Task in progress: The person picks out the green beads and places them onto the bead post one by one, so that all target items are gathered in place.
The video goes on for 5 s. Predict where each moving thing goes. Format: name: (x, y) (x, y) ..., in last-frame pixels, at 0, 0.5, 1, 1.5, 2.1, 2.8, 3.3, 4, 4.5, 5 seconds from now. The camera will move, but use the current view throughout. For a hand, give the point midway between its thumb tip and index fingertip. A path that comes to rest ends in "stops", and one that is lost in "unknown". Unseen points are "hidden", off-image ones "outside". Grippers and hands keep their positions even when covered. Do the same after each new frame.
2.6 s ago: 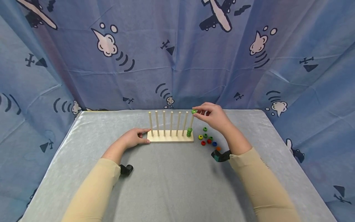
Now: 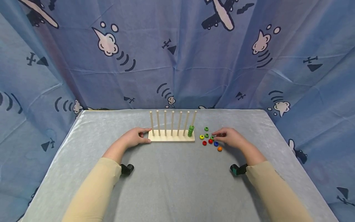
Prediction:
green bead: (212, 138) (213, 137) (213, 136) (213, 132) (209, 124) (202, 111) (198, 110) (195, 113) (193, 120) (192, 124)
right hand: (218, 137) (217, 137) (218, 136) (218, 133) (214, 124) (207, 111) (203, 111) (200, 114) (199, 121) (197, 126)

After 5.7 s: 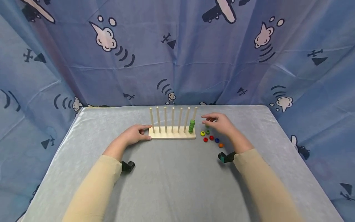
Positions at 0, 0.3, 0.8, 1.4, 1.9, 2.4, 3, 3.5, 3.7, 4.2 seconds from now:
green bead: (207, 126) (207, 126) (207, 126) (207, 125) (208, 124) (209, 121) (207, 116) (205, 109) (203, 107) (198, 105)
right hand: (208, 119) (215, 122) (214, 124) (213, 125) (213, 125) (215, 122) (212, 117) (211, 109) (208, 107) (203, 106)

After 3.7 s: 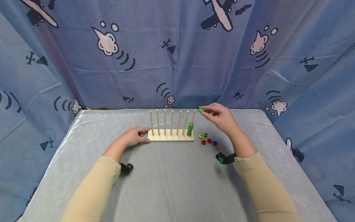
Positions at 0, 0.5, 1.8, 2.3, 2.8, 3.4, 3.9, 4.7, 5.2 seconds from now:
green bead: (201, 110) (196, 109) (192, 118) (191, 122) stops
right hand: (206, 111) (201, 109) (198, 119) (197, 123) (199, 123) (212, 130) (212, 134) (210, 135) (211, 132)

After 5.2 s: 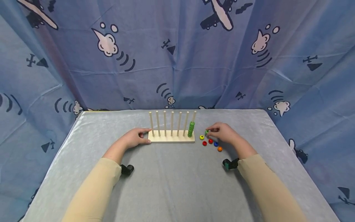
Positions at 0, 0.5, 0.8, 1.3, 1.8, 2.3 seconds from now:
green bead: (207, 131) (206, 124) (205, 116) (200, 108) (197, 110) (195, 112)
right hand: (212, 132) (211, 124) (210, 116) (205, 109) (201, 111) (200, 113)

